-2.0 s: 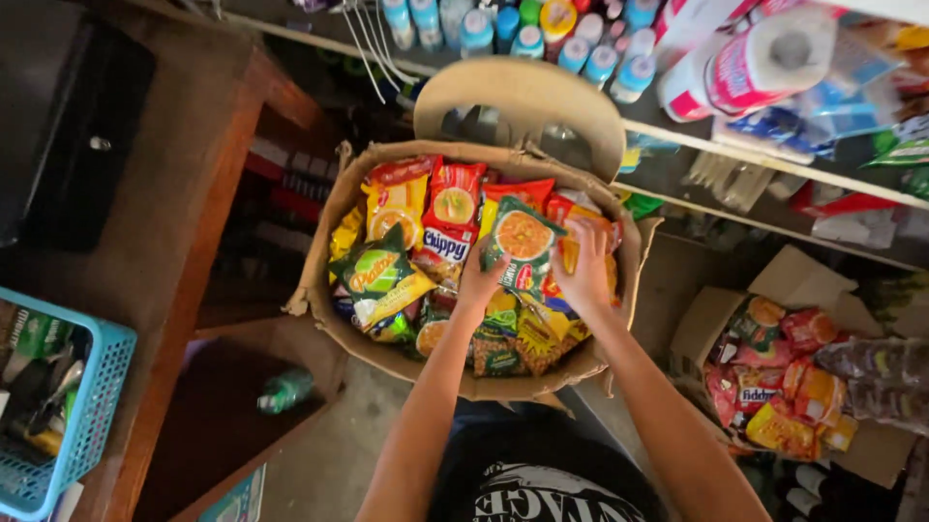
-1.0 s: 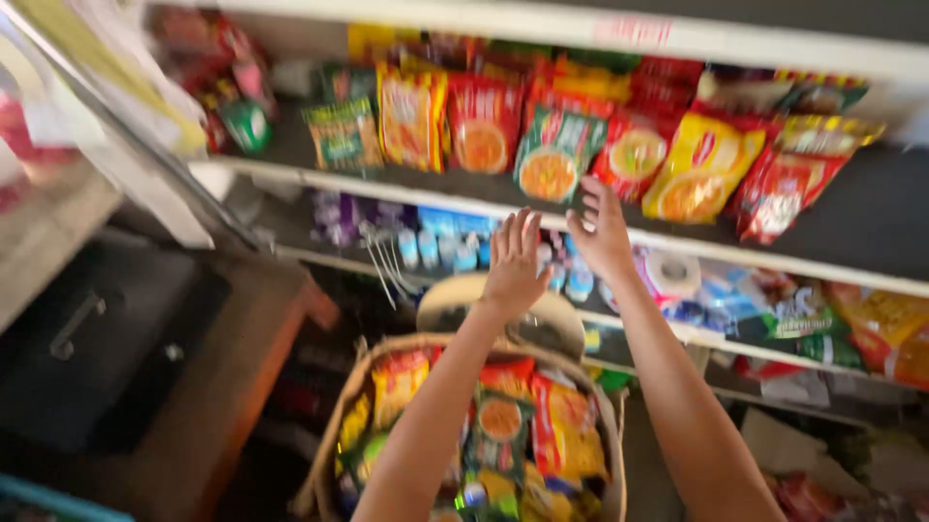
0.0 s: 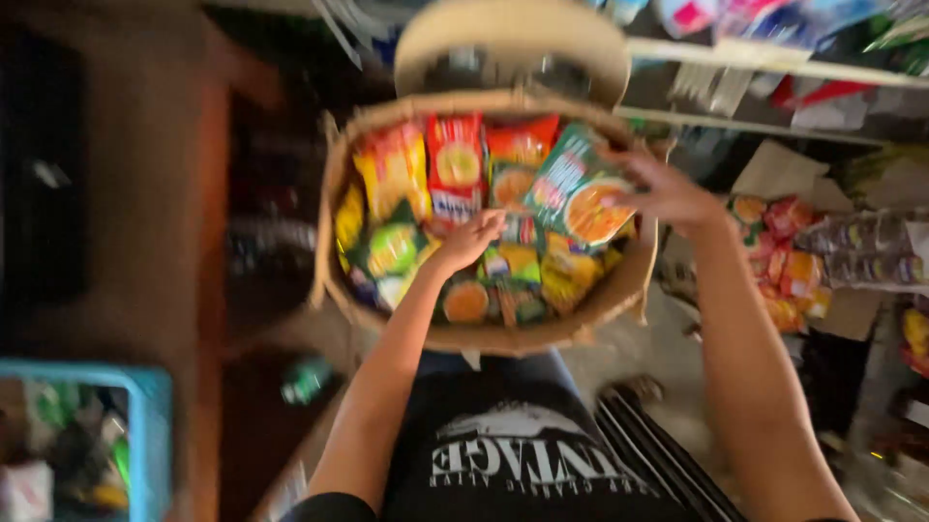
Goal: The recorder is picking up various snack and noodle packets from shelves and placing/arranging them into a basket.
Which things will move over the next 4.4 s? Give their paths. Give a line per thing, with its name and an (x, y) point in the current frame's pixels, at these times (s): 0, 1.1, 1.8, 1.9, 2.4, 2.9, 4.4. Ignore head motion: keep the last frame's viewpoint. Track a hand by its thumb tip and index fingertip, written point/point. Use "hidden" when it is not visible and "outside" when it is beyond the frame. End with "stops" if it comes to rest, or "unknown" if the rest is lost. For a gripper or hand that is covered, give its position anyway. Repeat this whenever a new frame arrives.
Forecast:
dark green pancit canton noodle packet: (581, 188) (495, 162) (506, 169) (498, 174) (585, 267) stops
orange and red noodle packet: hidden (546, 203) (538, 281) stops
left hand: (499, 219)/(504, 214) (485, 246)/(467, 215) (497, 271)/(488, 241) (496, 271)/(486, 238) (509, 263)/(504, 238) (542, 251)/(532, 251) (568, 231)/(557, 183)
right hand: (611, 196)/(612, 157) (570, 234)/(556, 200) (516, 165)/(546, 121) (505, 168)/(534, 124) (602, 217)/(582, 215) (584, 251)/(568, 223) (578, 216)/(579, 189)

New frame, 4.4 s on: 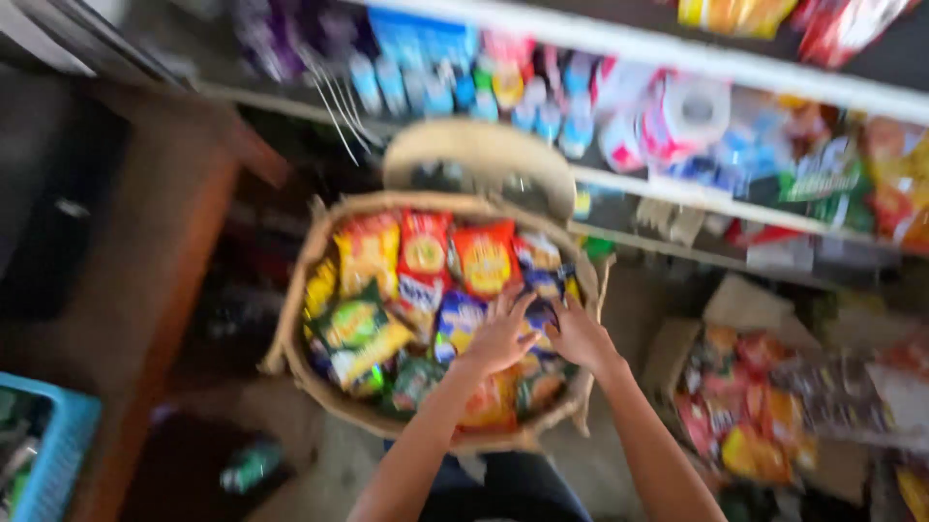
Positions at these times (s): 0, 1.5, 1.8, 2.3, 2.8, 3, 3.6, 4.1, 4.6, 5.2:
red pancit canton noodle packet: hidden (516, 10) (516, 10) (516, 10) (516, 10) (516, 10) (516, 10) (516, 10) (516, 10) (572, 20)
red pancit canton noodle packet: hidden hidden hidden outside outside outside (478, 42) (500, 38) (500, 38) (486, 34)
left hand: (538, 337)/(531, 291) (373, 7)/outside (383, 10)/outside outside (442, 10)/outside outside (522, 2)/outside outside outside (528, 79)/(530, 5)
right hand: (549, 325)/(553, 301) outside outside outside outside outside (560, 50)/outside outside outside (575, 86)/(589, 18)

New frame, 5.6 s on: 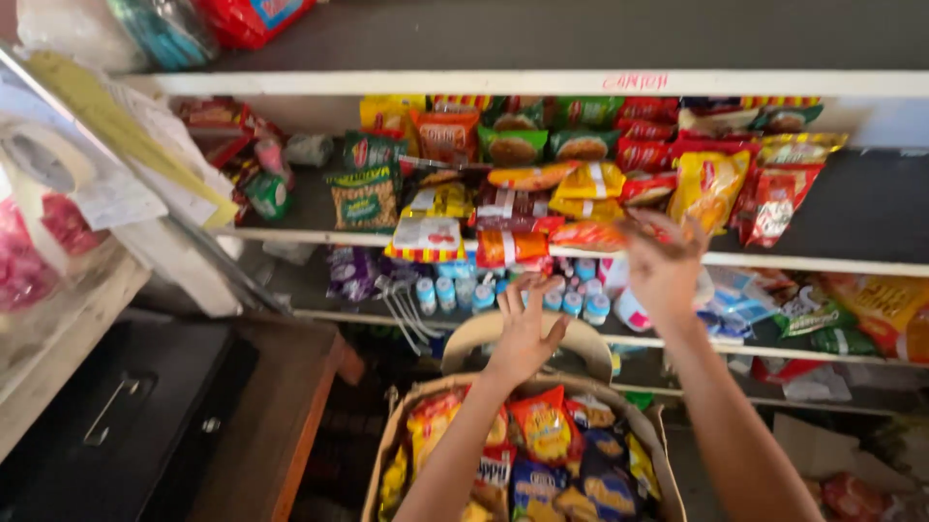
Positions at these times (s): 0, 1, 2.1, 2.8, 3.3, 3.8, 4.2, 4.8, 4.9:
red pancit canton noodle packet: (592, 235) (467, 392) (413, 405) stops
red pancit canton noodle packet: (511, 248) (511, 248) (511, 248) (513, 295) (487, 417) (373, 480) (380, 464) (388, 508) (388, 508)
left hand: (564, 323)/(555, 278) (478, 478)/(461, 441) (504, 310)/(474, 268) (500, 311)/(473, 296) (496, 446)/(473, 436) (418, 511)/(388, 486) (449, 505)/(414, 486) (479, 363)/(442, 325) (499, 327)/(465, 281)
right hand: (628, 243)/(619, 228) (482, 401)/(504, 375) (535, 277)/(515, 257) (562, 283)/(535, 263) (489, 416)/(498, 360) (398, 465)/(385, 439) (411, 488)/(390, 479) (488, 337)/(468, 323) (511, 302)/(491, 283)

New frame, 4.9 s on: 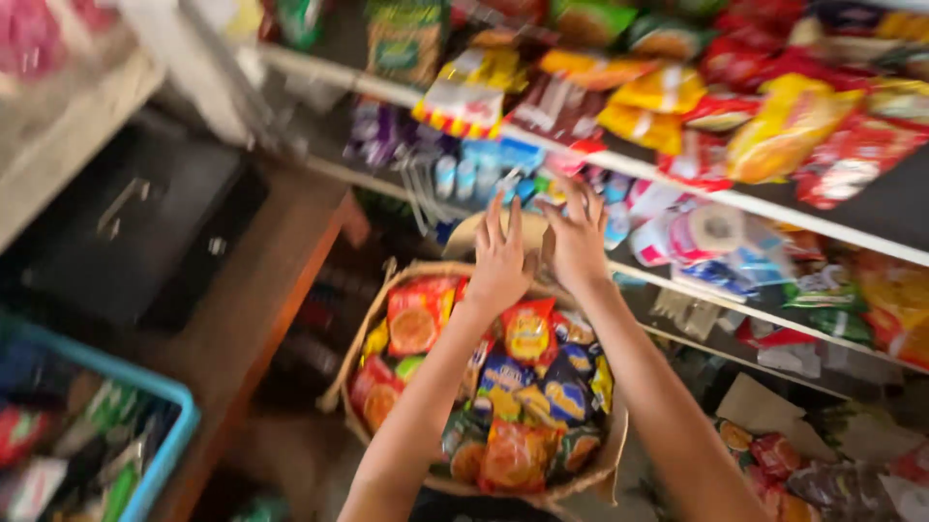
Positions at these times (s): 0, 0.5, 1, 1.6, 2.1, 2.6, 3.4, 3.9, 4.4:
striped Oishi prawn crackers bag: (462, 104) (462, 104) (462, 104) (462, 104) (462, 104) (462, 104) (481, 245) (524, 431) (526, 423)
maroon Xtra Big noodle packet: (559, 110) (577, 122) (543, 269) (470, 388) (443, 436) stops
left hand: (531, 255)/(512, 199) (561, 233)/(533, 174) (532, 286)/(523, 267) (478, 405)/(462, 383) (493, 378)/(484, 368) (495, 247)/(492, 211) (483, 260)/(456, 206) (519, 446)/(506, 396) (519, 446)/(511, 391)
right hand: (552, 233)/(538, 209) (612, 158)/(614, 130) (570, 274)/(597, 243) (483, 397)/(480, 380) (505, 362)/(506, 346) (517, 256)/(498, 224) (529, 293)/(535, 279) (541, 443)/(539, 411) (540, 434)/(538, 401)

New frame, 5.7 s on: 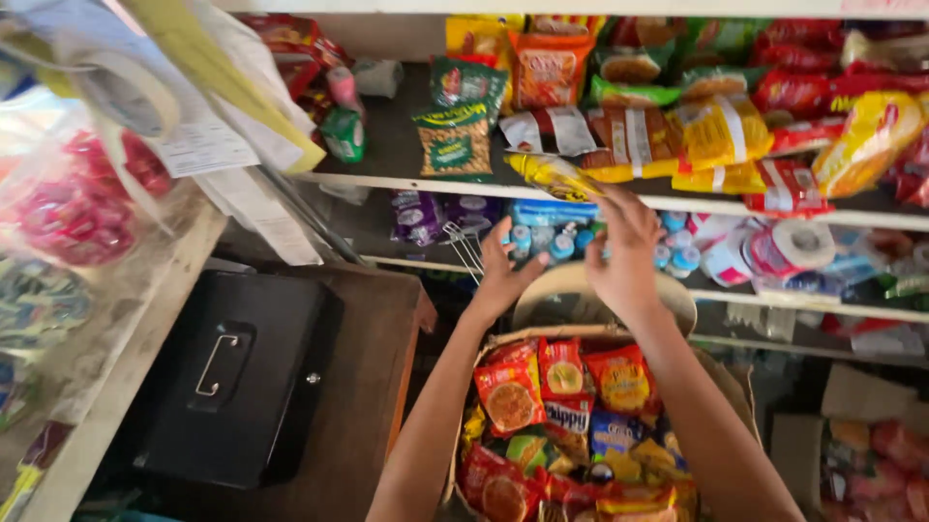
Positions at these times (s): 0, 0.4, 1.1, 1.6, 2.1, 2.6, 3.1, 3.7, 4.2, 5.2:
yellow Pillows snack packet: (555, 177) (630, 348) (667, 442) (664, 426) (703, 452) stops
black and red snack packet: (549, 130) (549, 130) (549, 130) (549, 130) (549, 130) (549, 130) (583, 207) (529, 369) (509, 366) (515, 384)
left hand: (545, 260)/(505, 219) (588, 359)/(585, 343) (652, 505)/(660, 462) (652, 492)/(649, 448) (628, 334)/(628, 294) (570, 253)/(560, 206) (538, 250)/(520, 205) (519, 386)/(525, 385) (503, 399)/(503, 365) (634, 260)/(617, 217)
right hand: (601, 242)/(594, 200) (674, 352)/(679, 334) (678, 453)/(667, 420) (662, 456)/(650, 421) (645, 332)/(637, 290) (580, 212)/(566, 179) (638, 199)/(627, 161) (529, 391)/(520, 368) (514, 410)/(505, 377) (660, 205)/(648, 164)

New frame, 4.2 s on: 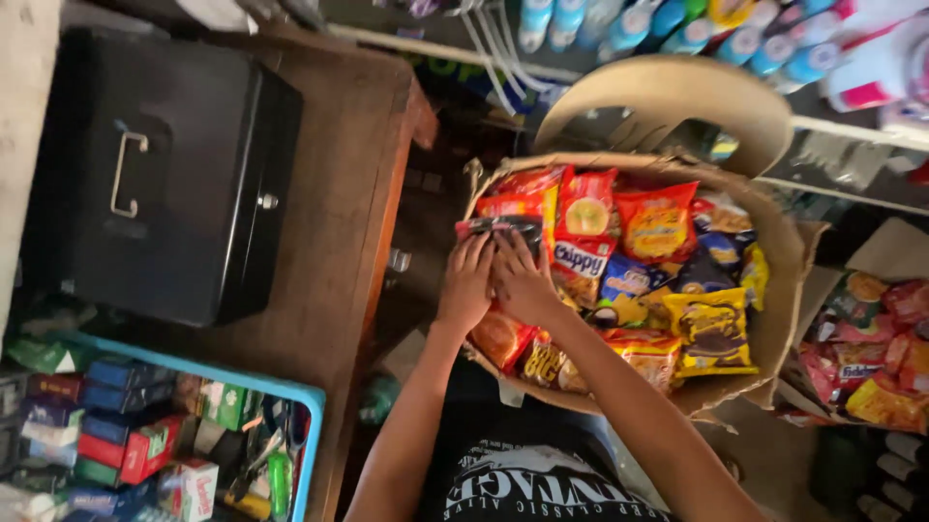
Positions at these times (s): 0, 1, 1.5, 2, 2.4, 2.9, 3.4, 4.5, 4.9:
black and red snack packet: (501, 246) (506, 276) (509, 294) stops
orange-yellow Xtra Big noodle packet: hidden outside (899, 144) (617, 279) (591, 274) (596, 329) stops
yellow Lucky Me noodle packet: outside outside outside outside outside outside outside (656, 279) (683, 307)
left hand: (489, 279)/(494, 242) (708, 128)/(708, 52) (678, 152)/(610, 83) (591, 305)/(579, 298) (567, 318)/(561, 283) (705, 216)/(727, 151) (871, 131)/(860, 9) (611, 306)/(616, 275) (649, 291)/(650, 250)
right hand: (499, 288)/(493, 251) (788, 35)/outside (885, 139)/(875, 110) (623, 279)/(639, 244) (591, 300)/(578, 271) (790, 144)/(792, 96) outside (647, 292)/(636, 268) (695, 272)/(685, 245)

